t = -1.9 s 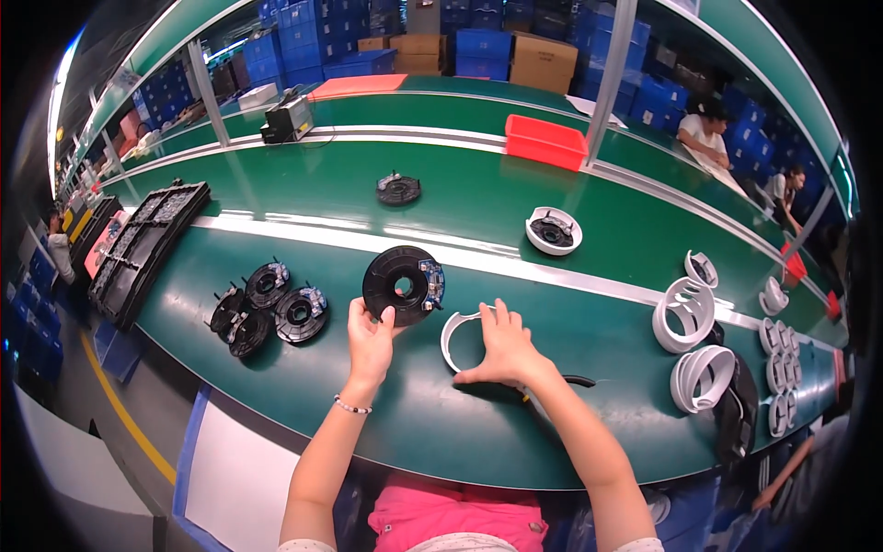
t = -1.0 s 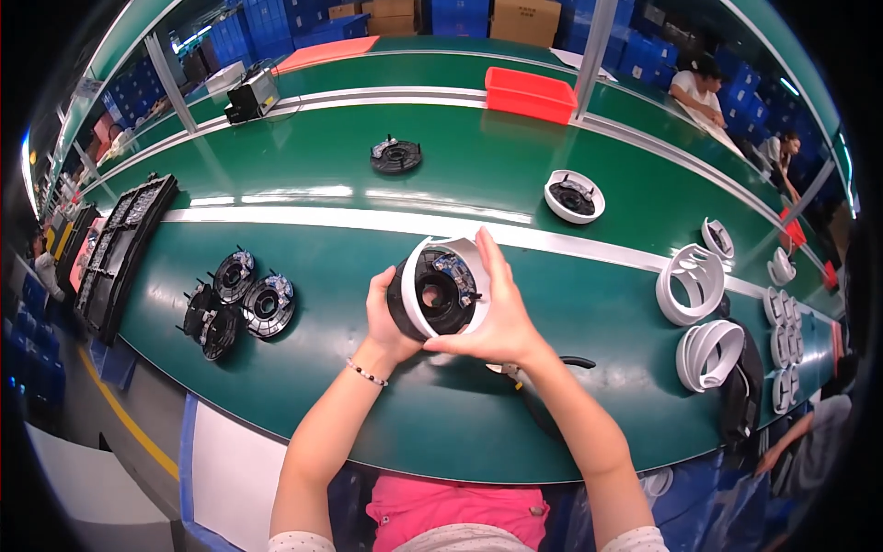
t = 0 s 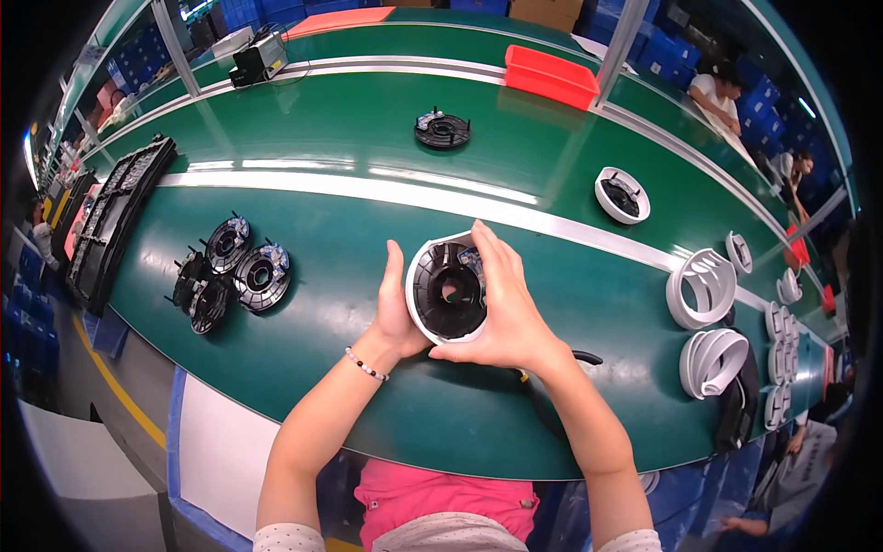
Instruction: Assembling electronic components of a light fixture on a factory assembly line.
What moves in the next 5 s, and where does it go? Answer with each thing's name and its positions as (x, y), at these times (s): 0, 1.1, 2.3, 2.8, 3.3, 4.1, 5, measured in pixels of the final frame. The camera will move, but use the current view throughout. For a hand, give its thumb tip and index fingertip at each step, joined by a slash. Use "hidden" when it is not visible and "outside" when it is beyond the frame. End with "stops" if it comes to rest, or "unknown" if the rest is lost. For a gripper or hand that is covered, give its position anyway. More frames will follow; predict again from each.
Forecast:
black disc with circuit board: (450, 290) (372, 141) (434, 120) stops
white plastic ring housing: (450, 287) (375, 140) (434, 118) stops
black disc with circuit board: (441, 131) (441, 131) (410, 220) (394, 296) (442, 259) (435, 293) (443, 309)
white plastic ring housing: (719, 362) (728, 361) (544, 284) (542, 280) (501, 276) (486, 286) (443, 306)
left hand: (387, 239)/(470, 244) (324, 135)/(328, 135) (400, 215)/(399, 205) (382, 296)/(358, 242) (431, 259)/(430, 248) (414, 264)/(457, 264) (390, 260)/(468, 276)
right hand: (445, 347)/(482, 227) (704, 367)/(715, 369) (550, 328)/(574, 316) (513, 316)/(553, 232) (483, 300)/(543, 237) (469, 324)/(531, 246) (412, 361)/(489, 258)

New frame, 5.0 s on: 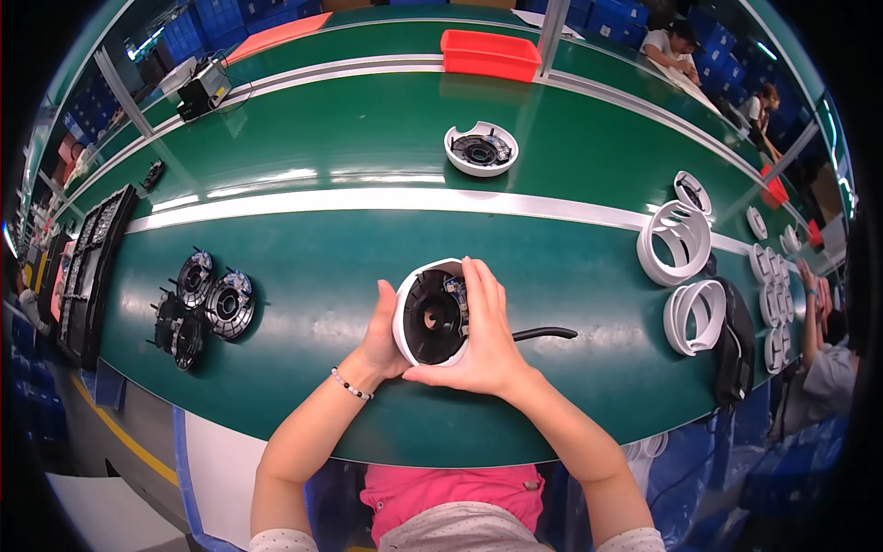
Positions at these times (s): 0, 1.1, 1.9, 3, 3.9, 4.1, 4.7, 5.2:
black disc with circuit board: (436, 316) (439, 140) stops
white plastic ring housing: (436, 313) (441, 138) stops
black disc with circuit board: (230, 304) (230, 304) (228, 311) (284, 282) (319, 266) (321, 271) (332, 276) (339, 281)
white plastic ring housing: (698, 316) (693, 306) (726, 296) (374, 274) (326, 264) (328, 271) (338, 277) (349, 280)
left hand: (376, 276)/(454, 277) (379, 141)/(344, 136) (243, 321)/(197, 291) (277, 282)/(258, 263) (277, 238)/(333, 224) (293, 243)/(333, 230) (303, 247)/(344, 234) (319, 249)/(354, 241)
right hand: (414, 370)/(472, 257) (674, 338)/(690, 324) (710, 309)/(715, 313) (365, 318)/(387, 230) (320, 315)/(353, 208) (332, 321)/(345, 213) (355, 329)/(333, 223) (372, 330)/(335, 228)

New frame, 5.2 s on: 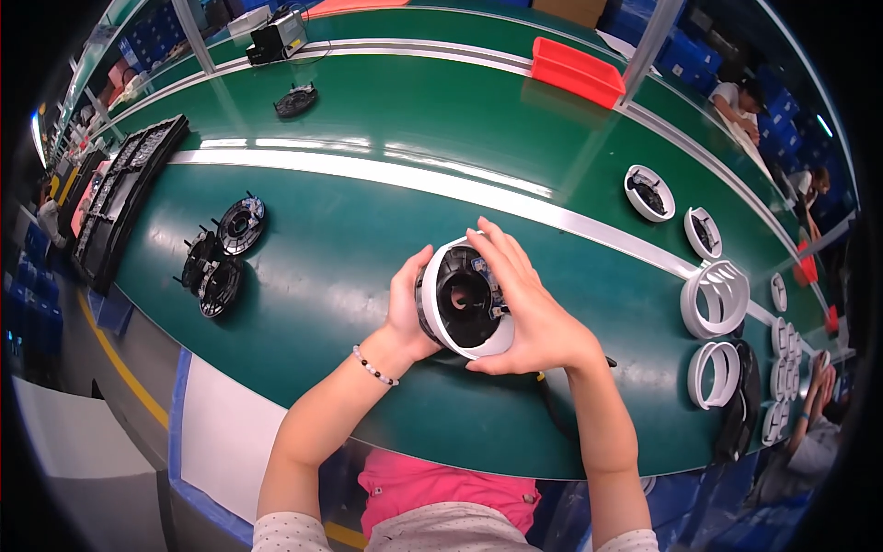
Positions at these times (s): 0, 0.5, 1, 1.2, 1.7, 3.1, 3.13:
black disc with circuit board: (459, 295) (465, 297) (457, 281) (457, 282) (461, 282) (493, 191) (484, 179)
white plastic ring housing: (468, 295) (469, 297) (481, 271) (458, 281) (462, 282) (493, 188) (485, 178)
left hand: (432, 247)/(480, 250) (432, 247)/(481, 249) (420, 234)/(475, 232) (416, 240)/(469, 235) (421, 236)/(475, 236) (458, 156)/(489, 163) (452, 147)/(480, 151)
right hand: (481, 358)/(473, 233) (481, 358)/(480, 232) (483, 342)/(521, 198) (458, 342)/(496, 212) (458, 328)/(483, 221) (601, 327)/(634, 285) (634, 330)/(656, 302)

